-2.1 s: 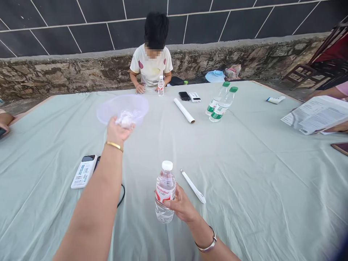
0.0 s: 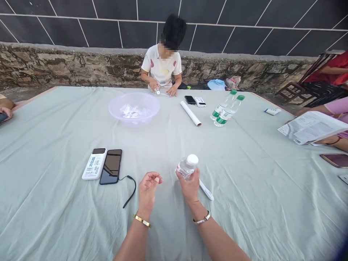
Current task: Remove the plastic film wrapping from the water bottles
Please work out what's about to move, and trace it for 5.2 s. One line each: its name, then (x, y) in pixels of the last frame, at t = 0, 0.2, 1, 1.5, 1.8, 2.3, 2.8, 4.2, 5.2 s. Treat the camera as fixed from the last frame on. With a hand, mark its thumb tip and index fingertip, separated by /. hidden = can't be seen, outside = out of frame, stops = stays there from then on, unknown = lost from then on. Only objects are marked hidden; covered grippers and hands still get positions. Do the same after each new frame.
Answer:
small water bottle with red label: (186, 167) (185, 168) (179, 116) stops
white utility knife: (206, 190) (206, 190) (206, 190) (206, 190) (206, 190) (220, 193) (229, 196) stops
left hand: (158, 176)/(158, 175) (157, 176)/(158, 176) (151, 174)/(153, 174) (164, 183)/(163, 189) (163, 184)/(163, 188) (162, 187)/(163, 186) unknown
right hand: (178, 169)/(189, 161) (177, 174)/(185, 170) (175, 123)/(179, 121) (163, 176)/(159, 167) (184, 183)/(179, 175) (212, 193)/(212, 183) (188, 188)/(190, 177) (189, 189)/(189, 178) (174, 180)/(177, 168)

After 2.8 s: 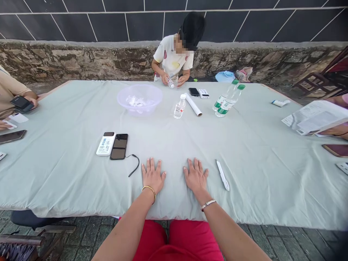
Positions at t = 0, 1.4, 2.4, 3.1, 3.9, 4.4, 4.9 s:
small water bottle with red label: (171, 83) (171, 83) (171, 83) (171, 83) (165, 117) (164, 160) (163, 162)
clear plastic film: hidden (185, 79) (185, 79) (185, 79) (164, 114) (164, 155) (164, 158)
right hand: (186, 168)/(189, 160) (186, 169)/(188, 161) (174, 161)/(177, 152) (173, 161)/(176, 153) (159, 127)/(160, 120) (166, 172)/(165, 166) (218, 169)/(224, 169)

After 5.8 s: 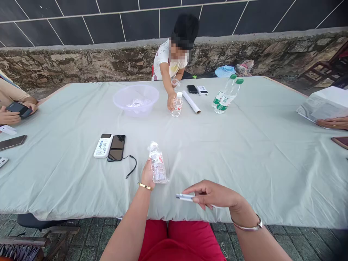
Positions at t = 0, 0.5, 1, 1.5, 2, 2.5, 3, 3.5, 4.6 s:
small water bottle with red label: (157, 164) (161, 169) (158, 171) (157, 171) (157, 167) (154, 168) (159, 173) (161, 170) (165, 167)
clear plastic film: (158, 165) (161, 170) (160, 171) (158, 171) (157, 167) (154, 168) (158, 175) (155, 178) (160, 167)
white utility knife: (195, 199) (197, 169) stops
left hand: (150, 158)/(156, 157) (154, 162)/(161, 162) (154, 163)/(159, 165) (155, 162)/(159, 162) (160, 163)/(162, 164) (157, 165)/(156, 165) (158, 151)/(154, 159) (146, 157)/(143, 165) (155, 159)/(150, 160)
right hand: (192, 194)/(182, 190) (183, 163)/(182, 158) (169, 156)/(170, 160) (165, 169)/(170, 175) (156, 167)/(158, 172) (155, 182)/(145, 173) (165, 177)/(162, 171) (159, 168)/(166, 153) (166, 156)/(175, 145)

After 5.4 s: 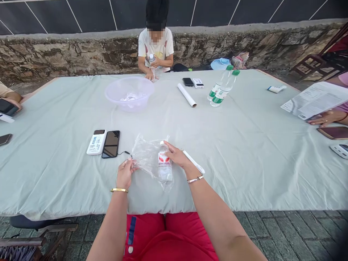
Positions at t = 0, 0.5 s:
left hand: (131, 158)/(131, 165) (126, 151)/(128, 153)
right hand: (165, 153)/(163, 141) (167, 163)/(172, 145)

